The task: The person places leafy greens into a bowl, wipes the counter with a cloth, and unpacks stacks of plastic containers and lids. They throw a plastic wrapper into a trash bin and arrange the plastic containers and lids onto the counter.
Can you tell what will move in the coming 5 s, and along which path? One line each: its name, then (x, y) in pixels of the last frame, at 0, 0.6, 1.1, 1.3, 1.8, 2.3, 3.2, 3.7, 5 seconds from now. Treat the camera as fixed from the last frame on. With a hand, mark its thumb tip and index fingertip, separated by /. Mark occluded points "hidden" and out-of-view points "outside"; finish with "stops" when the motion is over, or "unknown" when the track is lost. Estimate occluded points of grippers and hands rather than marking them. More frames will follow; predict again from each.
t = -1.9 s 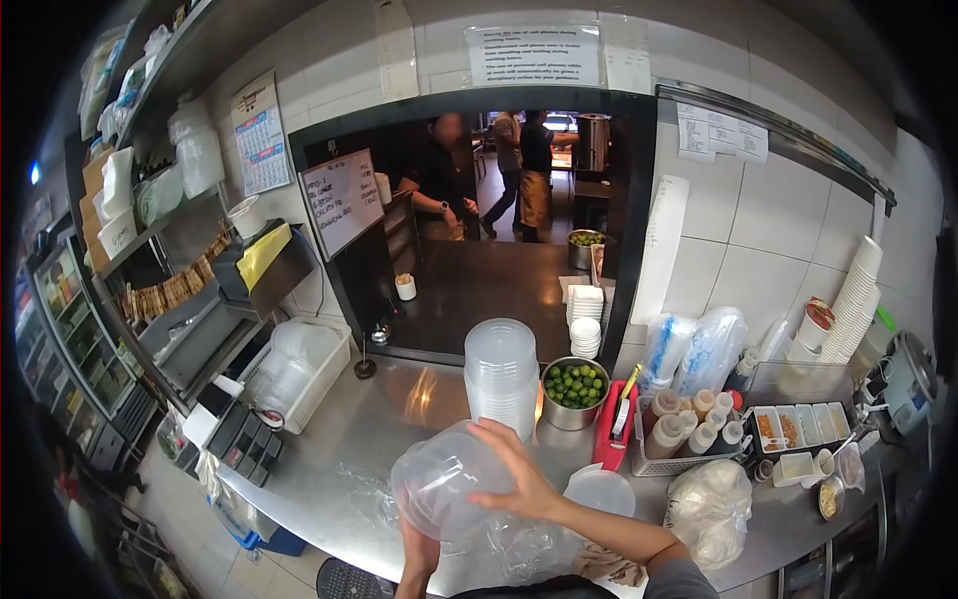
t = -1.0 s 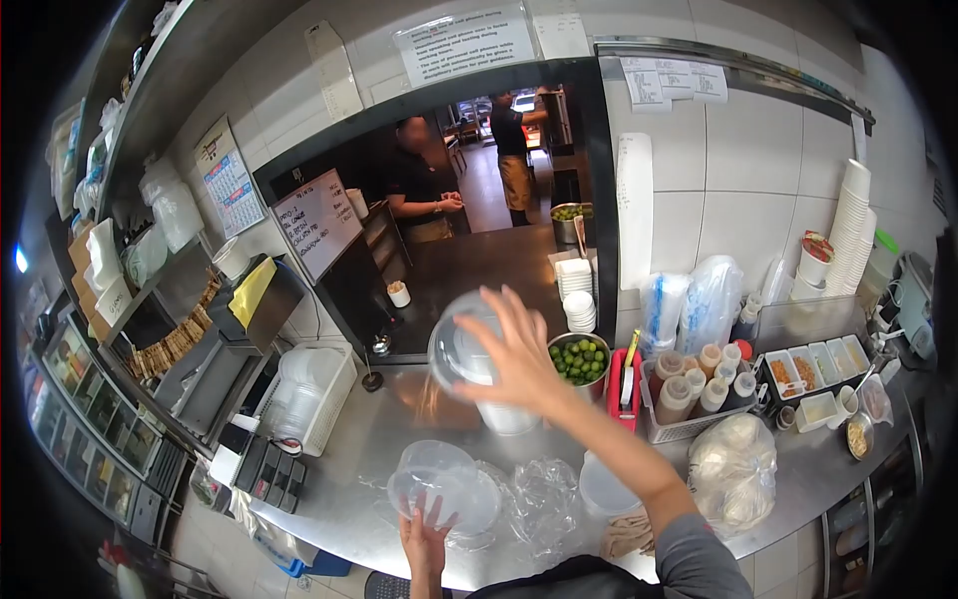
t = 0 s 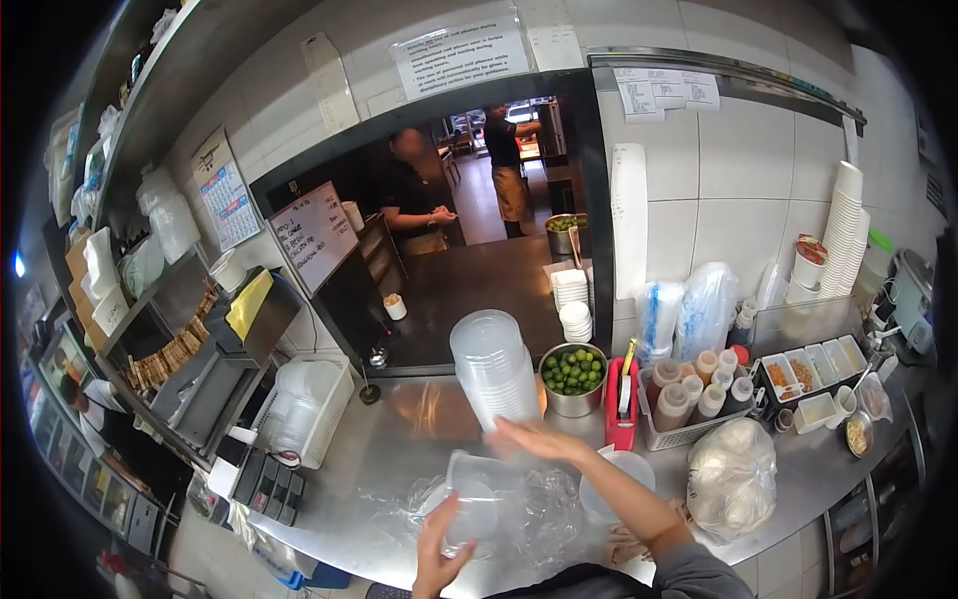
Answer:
clear plastic container: (482, 502) (565, 534) (545, 551) (560, 550) (549, 551) (548, 550) (554, 548) (555, 551) (543, 552)
left hand: (475, 542)/(458, 506) (548, 549)/(534, 499) (526, 526)/(533, 517) (542, 531)/(549, 518) (535, 524)/(552, 512) (539, 530)/(561, 508) (545, 537)/(558, 506) (551, 541)/(566, 516) (542, 541)/(559, 510)
right hand: (497, 424)/(491, 437) (582, 501)/(570, 501) (663, 472)/(631, 463) (588, 481)/(593, 494) (553, 495)/(553, 510) (556, 497)/(553, 514) (555, 491)/(564, 507) (569, 513)/(564, 522) (558, 502)/(552, 516)

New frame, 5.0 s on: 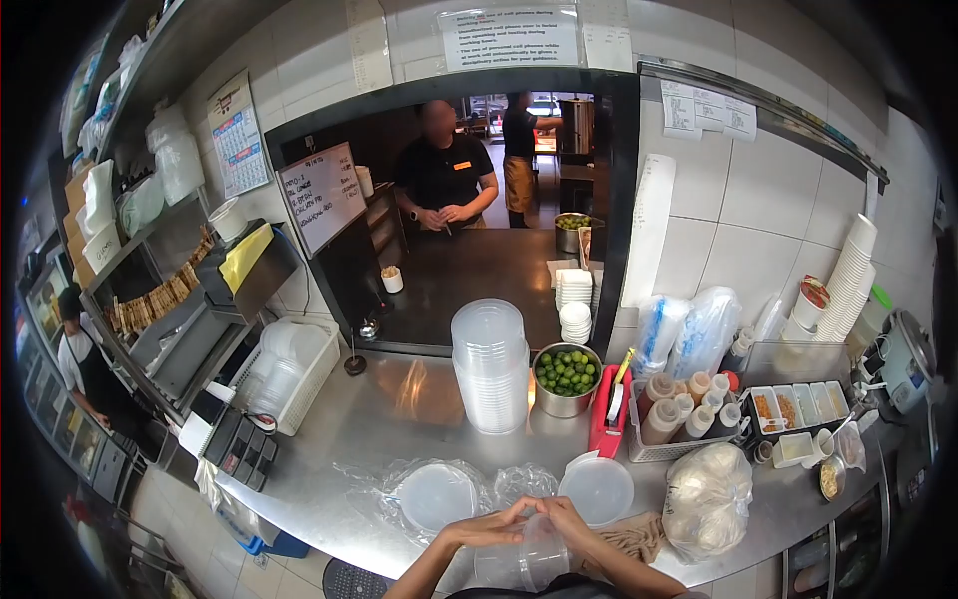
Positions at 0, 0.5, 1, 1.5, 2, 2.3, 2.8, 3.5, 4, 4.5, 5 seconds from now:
clear plastic container: (521, 551) (522, 552) (521, 552) (519, 559) (519, 557) (521, 556) (522, 555) (453, 554) (457, 557) stops
left hand: (525, 541)/(543, 511) (530, 542)/(540, 512) (531, 541)/(534, 516) (511, 548)/(533, 515) (521, 548)/(535, 516) (522, 551)/(537, 518) (518, 554)/(528, 508) (421, 567)/(422, 515) (422, 577)/(410, 520) (419, 581)/(404, 519) (434, 583)/(410, 521)
right hand: (540, 502)/(533, 515) (547, 501)/(535, 505) (541, 519)/(530, 525) (531, 498)/(531, 514) (544, 512)/(531, 518) (542, 517)/(531, 521) (556, 499)/(552, 515) (487, 501)/(483, 513) (484, 524)/(472, 531) (485, 525)/(479, 534) (484, 526)/(484, 540)

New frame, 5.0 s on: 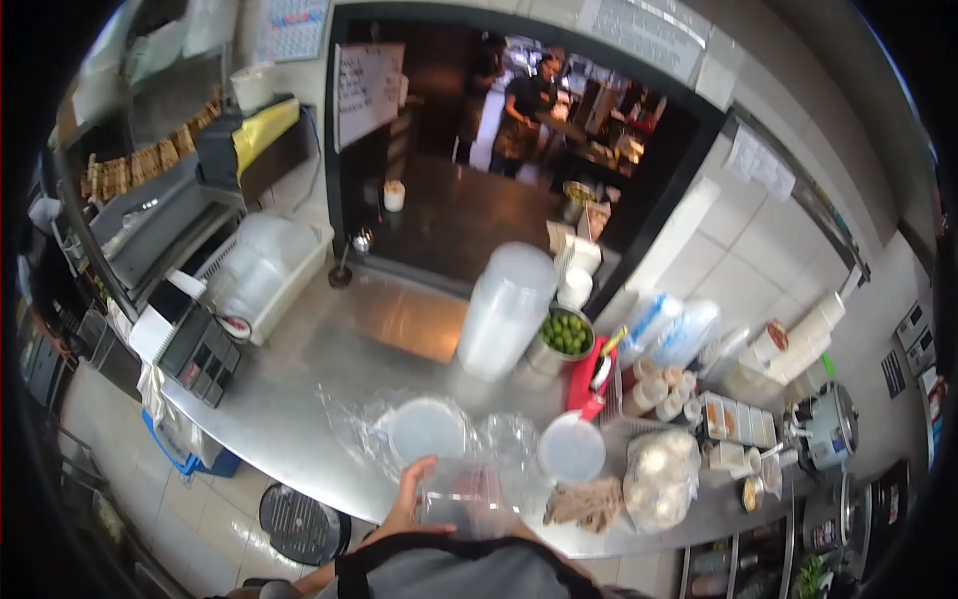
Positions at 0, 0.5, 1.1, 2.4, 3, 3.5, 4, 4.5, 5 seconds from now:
clear plastic container: (460, 499) (446, 490) (420, 333) (518, 264) stops
single clear plastic lid: hidden (519, 485) (562, 400) (589, 439) (566, 451) (593, 449) (580, 449) stops
clear plastic wrapper with blue label: (385, 428) (385, 428) (385, 428) (385, 428) (385, 428) (385, 428) (385, 428) (385, 428) (400, 453)
small white paper slip: hidden hidden hidden hidden (556, 409) (505, 387) (384, 416) hidden hidden
left hand: (455, 531)/(430, 463) (454, 531)/(409, 455) (437, 373)/(386, 293) (557, 429)/(562, 401) (552, 414)/(547, 409) (501, 385)/(510, 368) (397, 432)/(392, 411) (401, 453)/(368, 412) (381, 441)/(366, 426)
right hand: (476, 471)/(476, 485) (491, 456)/(493, 473) (617, 390)/(593, 405) (629, 440)/(634, 431) (595, 447)/(601, 440) (601, 454)/(602, 436) (578, 456)/(605, 438) (558, 436)/(585, 414) (445, 466)/(447, 447)

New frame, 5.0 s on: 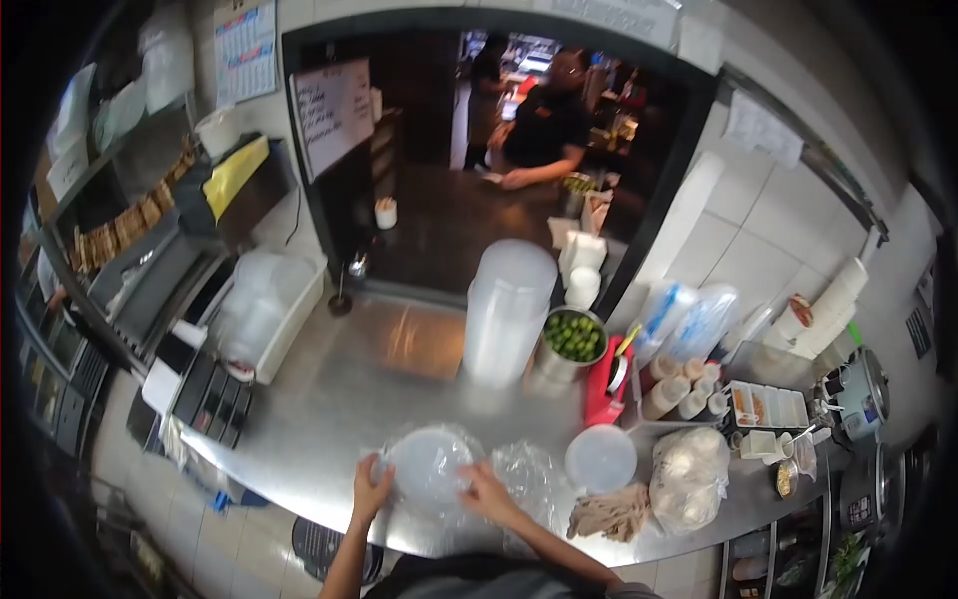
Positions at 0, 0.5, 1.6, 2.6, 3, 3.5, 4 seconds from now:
stack of clear plastic lids: (430, 467) (446, 488) (421, 395) stops
clear plastic wrapper with blue label: (412, 482) (425, 489) (441, 493) (397, 487) (430, 515) (457, 513) (447, 468)
left hand: (392, 471)/(377, 456) (400, 474)/(395, 468) (384, 481)/(388, 469) (380, 498)/(356, 471) (420, 508)/(435, 497) (440, 552)/(446, 525) (418, 473)/(410, 462)
right hand: (459, 492)/(459, 473) (427, 466)/(433, 444) (459, 408)/(480, 384) (426, 477)/(424, 462) (432, 545)/(423, 537) (496, 513)/(508, 507) (510, 449)/(495, 426)

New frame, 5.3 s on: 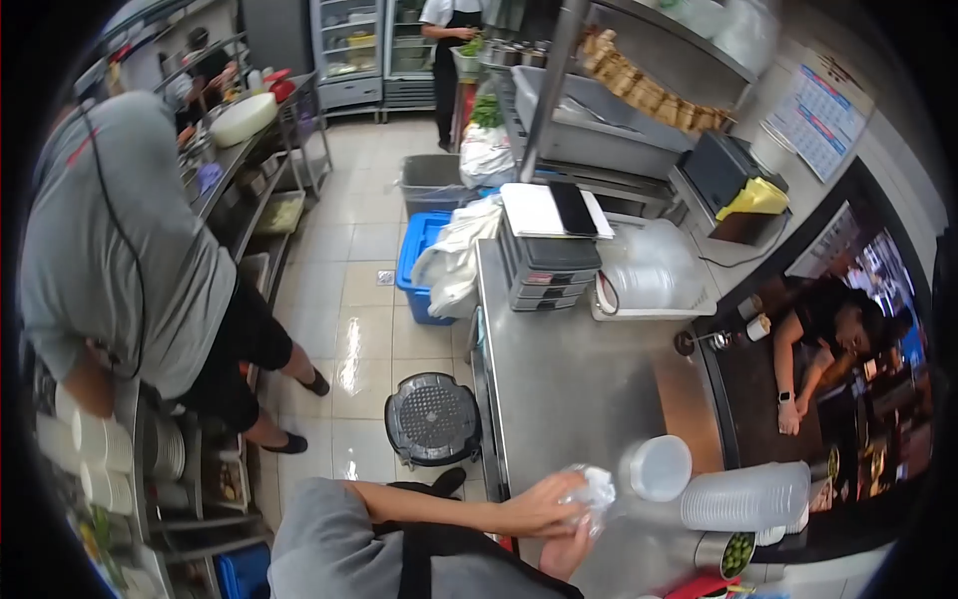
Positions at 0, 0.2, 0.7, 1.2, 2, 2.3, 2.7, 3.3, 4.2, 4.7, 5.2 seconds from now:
clear plastic wrapper with blue label: (590, 496) (576, 447) (532, 391) (575, 313) (589, 405) (590, 415) (598, 404) (580, 440) (587, 443) (591, 445) (556, 419)
left hand: (570, 532)/(591, 507) (563, 495)/(574, 457) (541, 380)/(516, 391) (568, 266)/(570, 291) (601, 381)/(598, 394) (614, 396)/(604, 409) (619, 363)/(606, 378) (600, 441)/(600, 454) (633, 460)/(631, 463) (617, 456)/(616, 457) (581, 424)/(584, 422)
right hand: (591, 520)/(594, 499) (572, 479)/(559, 451) (538, 397)/(529, 404) (581, 325)/(616, 317) (596, 414)/(588, 408) (595, 420)/(594, 417) (615, 424)/(617, 413) (850, 522)/(851, 524) unknown

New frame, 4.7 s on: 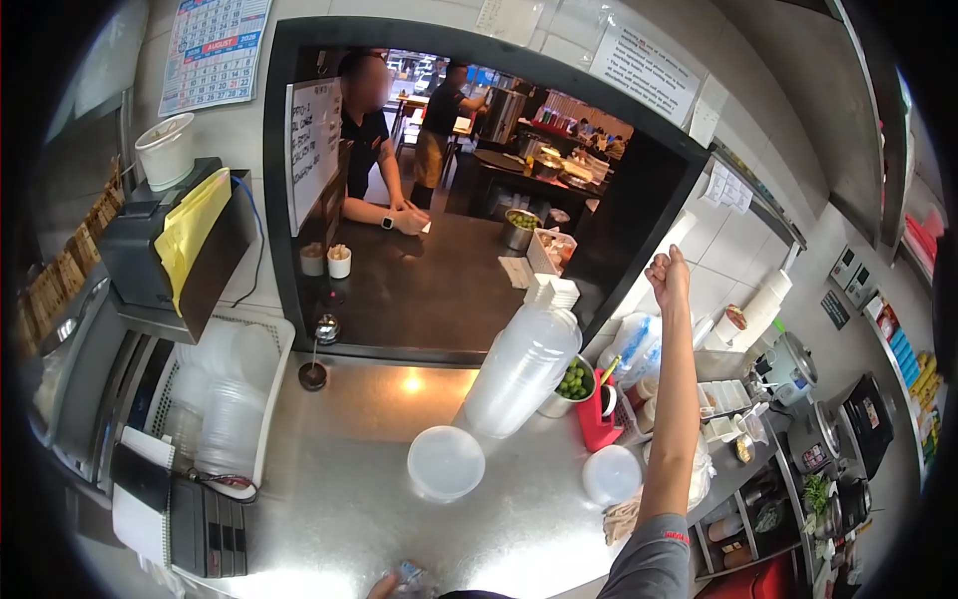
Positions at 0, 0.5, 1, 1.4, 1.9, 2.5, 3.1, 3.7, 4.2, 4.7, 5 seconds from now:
stack of clear plastic lids: (446, 463) (446, 463) (446, 463) (446, 463) (446, 463) (446, 463) (446, 463) (446, 463) (446, 463) (446, 461) (446, 483)
clear plastic wrapper with blue label: (409, 578) outside outside hidden hidden outside hidden hidden hidden hidden hidden
left hand: (427, 560)/(425, 541) (385, 591)/(379, 567) outside unknown
right hand: (673, 248)/(667, 242) (486, 469)/(468, 454) (333, 557)/(322, 546) (285, 563)/(268, 539) (266, 561)/(256, 546) (271, 566)/(262, 547) (284, 583)/(281, 564) (243, 582)/(245, 573) outside/(260, 586) (602, 597)/(604, 584) (603, 510)/(629, 484)

